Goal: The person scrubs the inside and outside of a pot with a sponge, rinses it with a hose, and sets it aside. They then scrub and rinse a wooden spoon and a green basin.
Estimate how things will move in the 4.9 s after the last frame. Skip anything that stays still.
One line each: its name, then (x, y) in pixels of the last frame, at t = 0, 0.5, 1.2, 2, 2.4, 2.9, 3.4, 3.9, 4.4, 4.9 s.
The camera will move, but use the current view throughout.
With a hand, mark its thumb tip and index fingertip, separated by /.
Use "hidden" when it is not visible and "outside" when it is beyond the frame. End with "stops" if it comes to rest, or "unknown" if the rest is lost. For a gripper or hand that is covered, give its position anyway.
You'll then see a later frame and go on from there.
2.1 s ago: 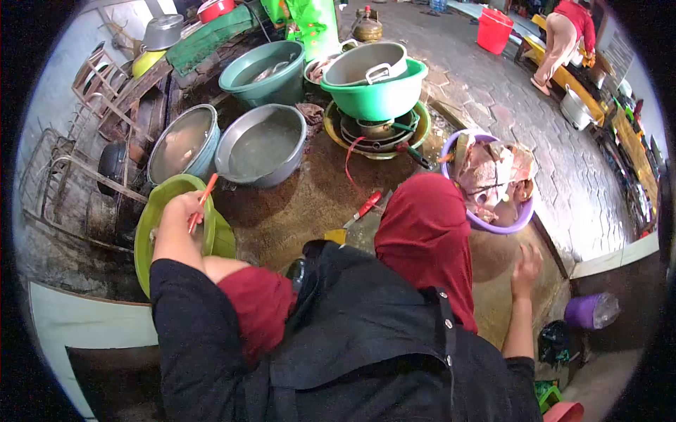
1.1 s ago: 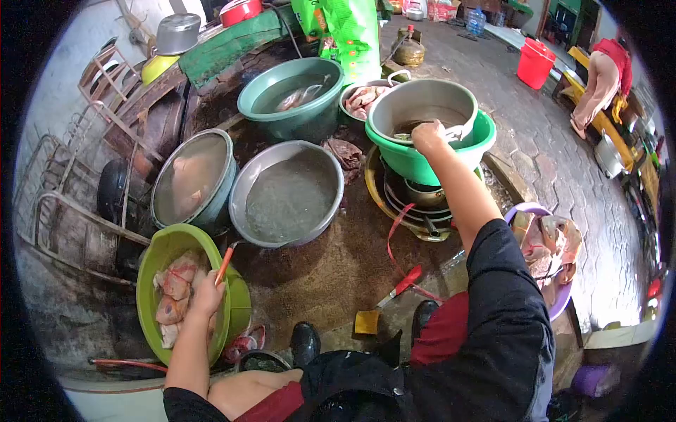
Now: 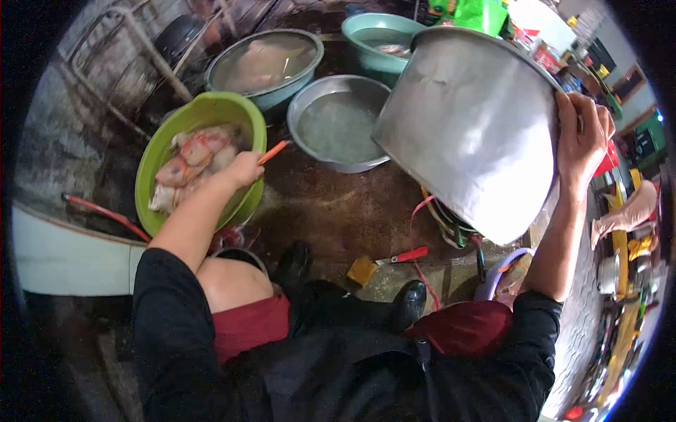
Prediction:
large aluminium pot: (470, 132) (373, 216) (344, 217) (341, 249) (327, 215) stops
orange water hose: (271, 153) (278, 152) (279, 155) (284, 192) (293, 209) (293, 199) (289, 217) (204, 221) (218, 250) (197, 240)
left hand: (262, 171)/(262, 162) (261, 173)/(260, 163) (259, 178)/(264, 167) (256, 237)/(270, 217) (262, 245)/(276, 228) (271, 231)/(281, 216) (266, 245)/(275, 235) (283, 230)/(285, 215) (136, 295)/(128, 273) (210, 314)/(211, 310)
right hand: (560, 98)/(568, 97) (414, 145)/(420, 148) (357, 158)/(369, 158) (357, 290)/(349, 279) (369, 260)/(367, 257) (324, 214)/(316, 210) (387, 241)/(391, 241) (359, 270)/(363, 252) (336, 279)/(341, 270) (286, 293)/(300, 286)

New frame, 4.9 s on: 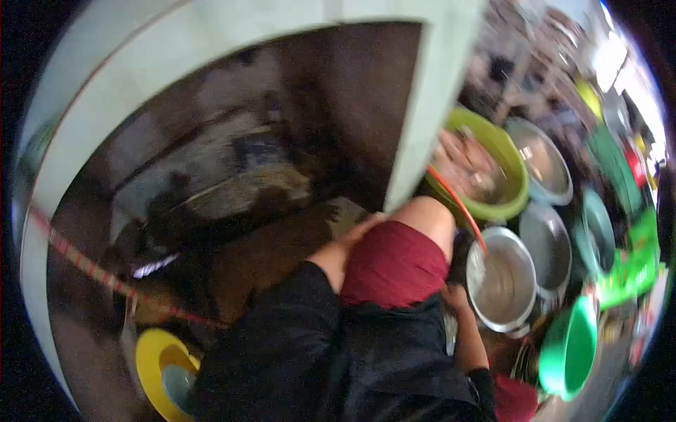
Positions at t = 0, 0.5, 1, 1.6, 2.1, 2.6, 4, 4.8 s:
large aluminium pot: (501, 280) (501, 280) (501, 280) (501, 280) (501, 280) (501, 280) (518, 297) (515, 259)
orange water hose: (457, 203) (457, 203) (457, 203) (457, 203) (457, 203) (483, 212) (468, 187) (468, 187)
yellow sponge: hidden (422, 239) (422, 230) (415, 236) (430, 224) (512, 276) hidden hidden
steel wool scourer: hidden hidden (408, 245) (406, 245) (404, 245) (497, 268) hidden hidden
left hand: (392, 232)/(394, 231) (388, 231)/(388, 223) (383, 229)/(383, 215) (393, 243)/(392, 240) (396, 241)/(396, 240) (478, 208)/(488, 207) (535, 263)/(533, 260) (522, 315)/(525, 315)
right hand: (439, 286)/(445, 293) (426, 248)/(430, 239) (423, 243)/(427, 230) (409, 256)/(404, 239) (435, 244)/(438, 231) (505, 282)/(512, 274) (487, 275)/(486, 269) (498, 266)/(491, 257)

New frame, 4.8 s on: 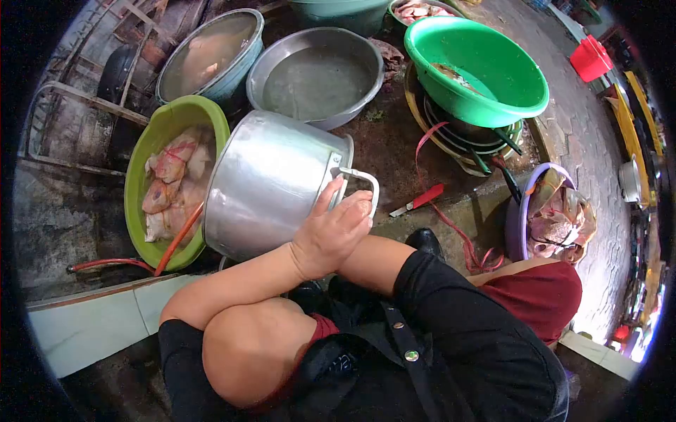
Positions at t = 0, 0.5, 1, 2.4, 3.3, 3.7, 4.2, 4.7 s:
large aluminium pot: (277, 185) (310, 193) (300, 196) (303, 194) (298, 196) (299, 196) stops
yellow sponge: hidden hidden hidden hidden (365, 179) (369, 165) hidden hidden
steel wool scourer: hidden hidden (334, 198) (292, 262) (335, 194) (336, 163) (323, 205) hidden
left hand: (360, 231)/(363, 225) (305, 200)/(299, 198) (293, 190)/(303, 149) (287, 171)/(294, 144) (277, 176)/(288, 139) (273, 175)/(282, 142) (281, 174)/(282, 143) (274, 164)/(281, 132)
right hand: (281, 215)/(271, 215) (272, 210)/(262, 210) (343, 196)/(331, 185) (286, 248)/(283, 235) (338, 190)/(331, 179) (338, 180)/(336, 173) (337, 207)/(333, 198) (256, 217)/(251, 211)

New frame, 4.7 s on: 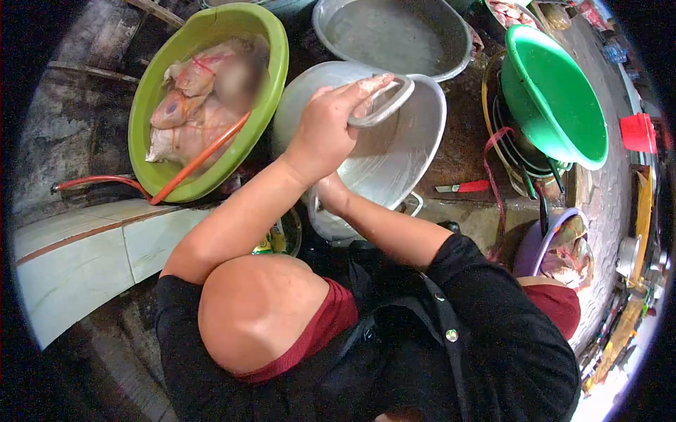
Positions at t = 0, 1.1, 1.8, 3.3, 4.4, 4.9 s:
yellow sponge: hidden hidden (439, 117) (394, 131) hidden hidden
steel wool scourer: hidden (359, 172) (395, 104) (368, 136) (334, 177) (371, 140)
left hand: (362, 114)/(392, 80) (372, 98)/(395, 63) (374, 96)/(393, 59) (364, 90)/(391, 58) (378, 95)/(389, 59) (364, 95)/(382, 61)
right hand: (300, 164)/(292, 154) (368, 172)/(361, 162) (403, 110)/(394, 98) (385, 93)/(391, 79) (338, 185)/(337, 163) (378, 164)/(369, 141)

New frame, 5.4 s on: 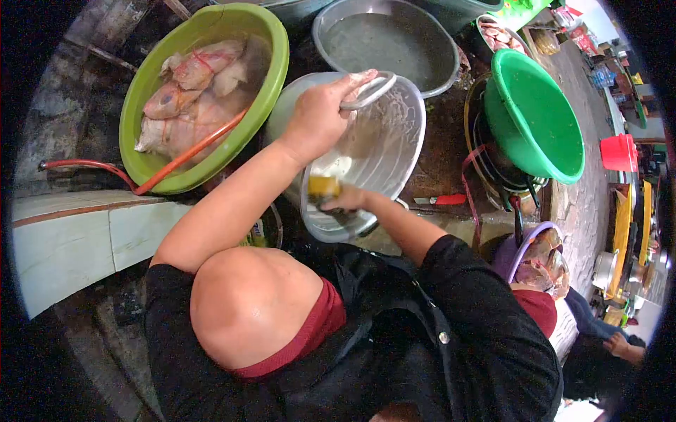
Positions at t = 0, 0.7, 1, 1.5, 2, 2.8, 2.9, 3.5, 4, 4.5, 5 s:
large aluminium pot: (351, 155) (354, 152) (356, 155) (357, 149) (366, 141) (350, 159) (350, 156) (359, 152) stops
yellow sponge: (323, 187) (353, 147) (353, 147) (353, 147) (352, 179) hidden hidden hidden hidden hidden hidden
steel wool scourer: (336, 211) (323, 210) (330, 203) (340, 194) (319, 200) (318, 174) (319, 179) (323, 194) (357, 175) (372, 152) (385, 112)
left hand: (355, 102)/(373, 75) (371, 100)/(389, 75) (371, 106)/(396, 76) (367, 85)/(391, 63) (359, 63)/(368, 50) (335, 108)/(350, 70) (338, 101)/(359, 70) (374, 98)/(397, 83) (384, 97)/(408, 85) (383, 99)/(403, 86) (378, 93)/(397, 78)
right hand: (320, 200)/(322, 194) (320, 209)/(318, 192) (381, 113)/(373, 100) (368, 202)/(362, 192) (311, 173)/(310, 166) (311, 179)/(310, 165) (315, 205)/(308, 191) (342, 203)/(339, 200) (371, 178)/(369, 173) (383, 151)/(384, 144) (381, 127)/(375, 108)

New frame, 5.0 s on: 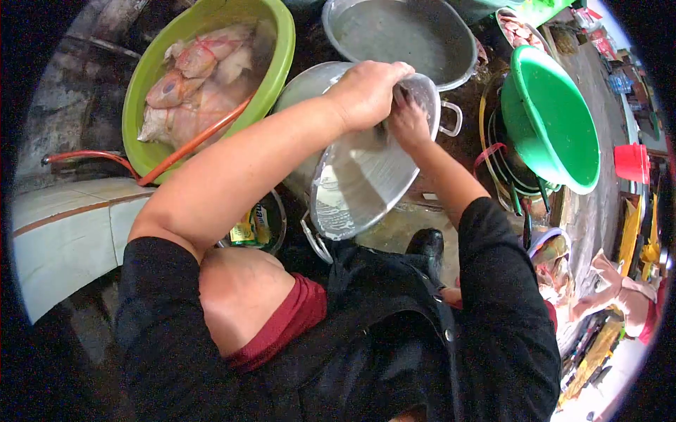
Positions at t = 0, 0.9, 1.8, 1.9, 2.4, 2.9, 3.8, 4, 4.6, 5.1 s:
large aluminium pot: (361, 150) (362, 145) (362, 139) (364, 140) (368, 138) (369, 139) (367, 143) (363, 143) (363, 145) (366, 148)
steel wool scourer: (396, 103) (382, 126) (356, 146) (318, 181) (336, 164) (353, 130) (343, 184) (341, 197) (360, 139) (385, 87)
left hand: (387, 86)/(410, 71) (386, 77)/(406, 64) (363, 69)/(377, 51) (366, 70)/(381, 52) (363, 68)/(376, 51) (359, 69)/(371, 53) (357, 71)/(368, 53) (359, 70)/(370, 52) (389, 76)/(400, 59) (388, 70)/(396, 60)
right hand: (392, 119)/(386, 99) (378, 138)/(377, 123) (334, 176)/(347, 159) (307, 187)/(311, 174) (327, 184)/(333, 174) (335, 140)/(352, 127) (293, 182)/(296, 174) (341, 207)/(347, 190) (361, 172)/(362, 154) (409, 71)/(392, 57)

